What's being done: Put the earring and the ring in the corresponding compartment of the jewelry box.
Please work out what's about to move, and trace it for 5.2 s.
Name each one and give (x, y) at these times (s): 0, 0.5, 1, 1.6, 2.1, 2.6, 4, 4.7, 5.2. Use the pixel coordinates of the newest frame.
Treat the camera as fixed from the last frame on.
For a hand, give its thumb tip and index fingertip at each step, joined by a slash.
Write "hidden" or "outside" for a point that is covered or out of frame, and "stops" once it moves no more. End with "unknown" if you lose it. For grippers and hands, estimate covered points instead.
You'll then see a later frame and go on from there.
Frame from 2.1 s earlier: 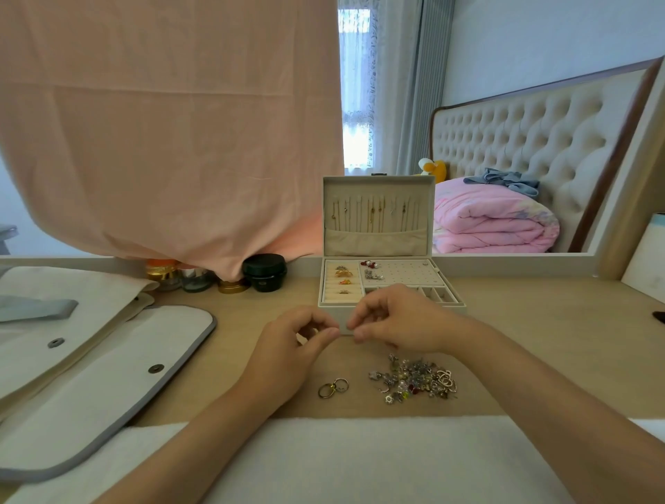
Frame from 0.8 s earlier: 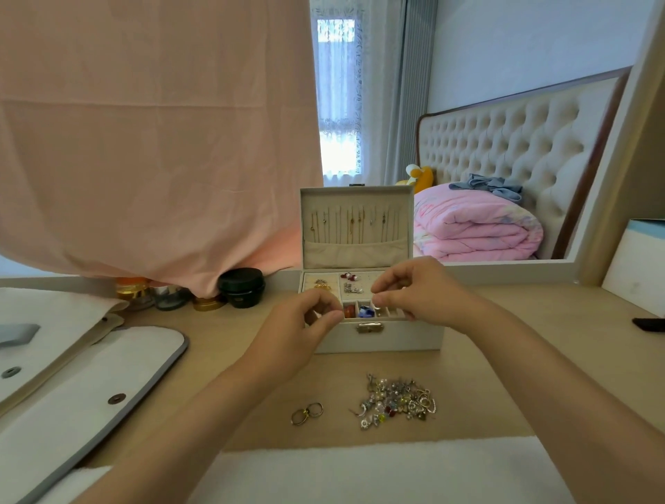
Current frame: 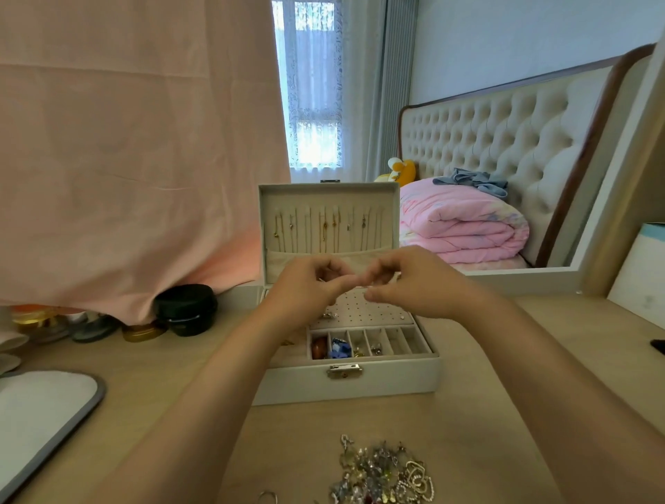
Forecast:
small gold stud earring: (359, 277) (352, 262) (364, 266) (334, 284) (332, 288) (332, 288) (338, 301) stops
heart-shaped hoop earrings: (418, 479) (418, 479) (418, 479) (418, 479) (418, 479) (418, 479) (399, 448) (385, 397) (416, 322)
left hand: (360, 276)/(357, 277) (349, 258)/(351, 258) (336, 275)/(345, 265) (322, 293)/(331, 285) (322, 294)/(326, 286) (326, 293)/(328, 277) (397, 452)/(398, 434) (383, 399)/(387, 393) (408, 313)/(410, 318)
right hand: (362, 294)/(361, 286) (353, 265)/(350, 258) (367, 266)/(364, 261) (337, 282)/(335, 281) (334, 284)/(331, 288) (343, 287)/(329, 287) (394, 435)/(394, 442) (396, 421)/(391, 403) (427, 315)/(421, 316)

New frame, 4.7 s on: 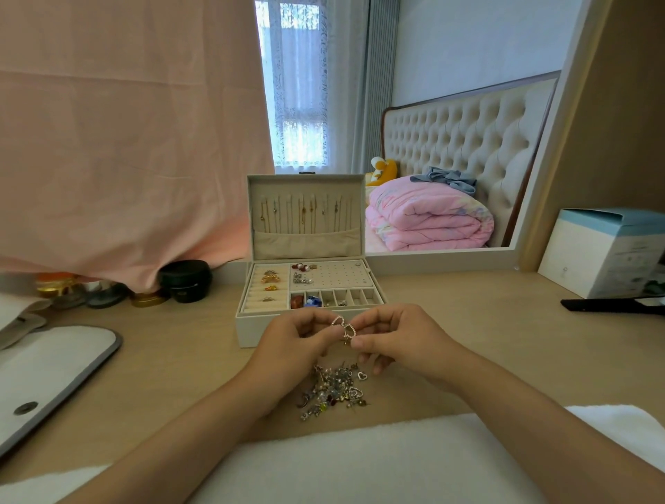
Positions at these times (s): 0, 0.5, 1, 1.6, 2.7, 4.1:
heart-shaped hoop earrings: (344, 329) (369, 277) (370, 294) (369, 299) stops
left hand: (341, 328)/(345, 324) (363, 269)/(364, 273) (365, 284)/(368, 284) (362, 292)/(369, 288) (339, 373)/(342, 369) (345, 342)/(340, 340)
right hand: (351, 344)/(348, 332) (377, 271)/(374, 273) (375, 283)/(374, 286) (378, 289)/(365, 292) (359, 374)/(352, 371) (355, 392)/(347, 383)

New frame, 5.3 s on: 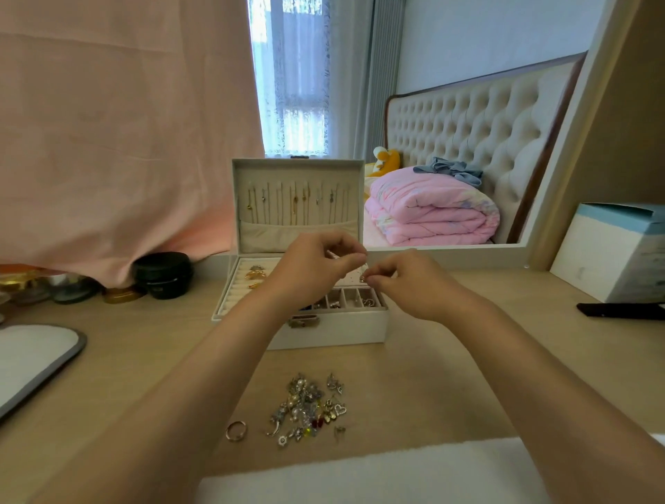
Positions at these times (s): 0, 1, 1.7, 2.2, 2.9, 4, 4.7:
silver dangling earring: (366, 264) (357, 298) hidden hidden hidden hidden hidden
silver dangling earring: (365, 277) (369, 296) hidden hidden hidden hidden hidden
tiny silver stud earring: hidden hidden hidden hidden hidden (295, 433) (280, 317)
left hand: (363, 256)/(367, 256) (351, 291)/(362, 301) (339, 290)/(357, 289) (359, 294)/(360, 287) (283, 386)/(286, 377) (281, 403)/(292, 396) (280, 323)/(280, 319)
right hand: (369, 277)/(357, 279) (370, 287)/(368, 295) (355, 285)/(376, 301) (362, 292)/(360, 297) (296, 390)/(290, 382) (297, 427)/(287, 424) (286, 321)/(282, 315)

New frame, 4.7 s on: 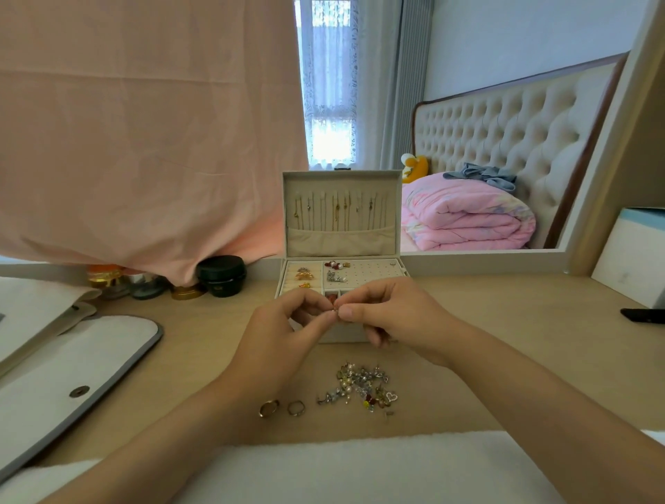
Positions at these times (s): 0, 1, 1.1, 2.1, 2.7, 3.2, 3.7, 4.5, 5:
tiny silver stud earring: (337, 310) (350, 232) (350, 231) (347, 263) (345, 279) stops
tiny pearl stud earring: hidden hidden hidden hidden hidden (361, 222) (374, 229) (392, 263) (391, 264)
left hand: (336, 315)/(335, 312) (348, 228)/(351, 228) (349, 230)/(350, 231) (338, 237)/(337, 238) (343, 234)/(342, 236) (357, 218)/(361, 223) (369, 230)/(373, 235) (378, 273)/(375, 258) (379, 273)/(376, 258)
right hand: (340, 314)/(336, 309) (352, 232)/(345, 240) (351, 231)/(345, 241) (347, 261)/(347, 260) (347, 275)/(343, 277) (361, 229)/(360, 221) (378, 232)/(374, 229) (397, 257)/(392, 261) (394, 261)/(390, 263)

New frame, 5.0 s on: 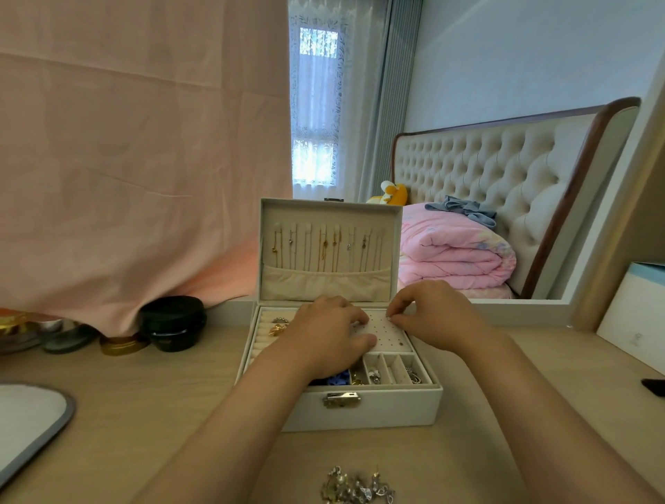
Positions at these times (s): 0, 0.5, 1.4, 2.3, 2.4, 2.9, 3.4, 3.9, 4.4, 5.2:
tiny stud earring: hidden hidden hidden hidden hidden hidden outside (388, 372) (358, 319) (371, 293)
small crystal stud earring: hidden hidden (368, 474) (362, 455) (359, 451) (358, 449) hidden hidden hidden hidden
left hand: (376, 332)/(370, 309) (378, 331)/(375, 327) (367, 489)/(375, 467) (367, 474)/(366, 444) (371, 474)/(368, 443) (359, 455)/(362, 445) (356, 463)/(365, 448) (363, 379)/(361, 382) (344, 277)/(349, 274) (375, 284)/(367, 279)
right hand: (392, 314)/(387, 316) (378, 333)/(374, 331) (379, 468)/(366, 459) (364, 449)/(361, 464) (363, 441)/(359, 457) (364, 452)/(358, 460) outside/(376, 501) (382, 381)/(382, 366) (362, 322)/(352, 314) (373, 297)/(368, 289)

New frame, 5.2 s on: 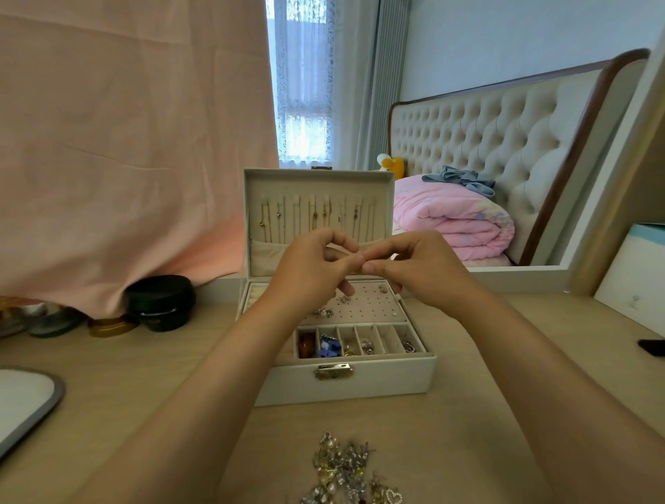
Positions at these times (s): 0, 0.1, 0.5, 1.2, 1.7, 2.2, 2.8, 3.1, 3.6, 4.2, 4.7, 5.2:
tiny stud earring: (362, 263) (363, 264) (387, 289) (383, 289) hidden hidden hidden hidden hidden hidden hidden hidden
small crystal stud earring: hidden hidden hidden hidden (361, 268) (354, 261) (340, 252) (333, 284) (316, 299) (312, 301) (314, 301) hidden
left hand: (366, 253)/(358, 249) (365, 253)/(362, 249) (351, 288)/(350, 283) (356, 290)/(355, 284) (361, 265)/(365, 265) (351, 253)/(358, 262) (340, 252)/(344, 264) (306, 272)/(315, 275) (304, 300)/(313, 297) (304, 299)/(314, 295) (304, 297)/(315, 295) (299, 308)/(308, 303)
right hand: (365, 267)/(359, 259) (366, 269)/(362, 262) (391, 289)/(389, 292) (394, 282)/(382, 289) (372, 285)/(365, 269) (354, 266)/(360, 259) (344, 254)/(338, 247) (333, 283)/(333, 281) (317, 291)/(320, 293) (314, 294)/(316, 294) (340, 295)/(315, 301) (321, 312)/(298, 318)

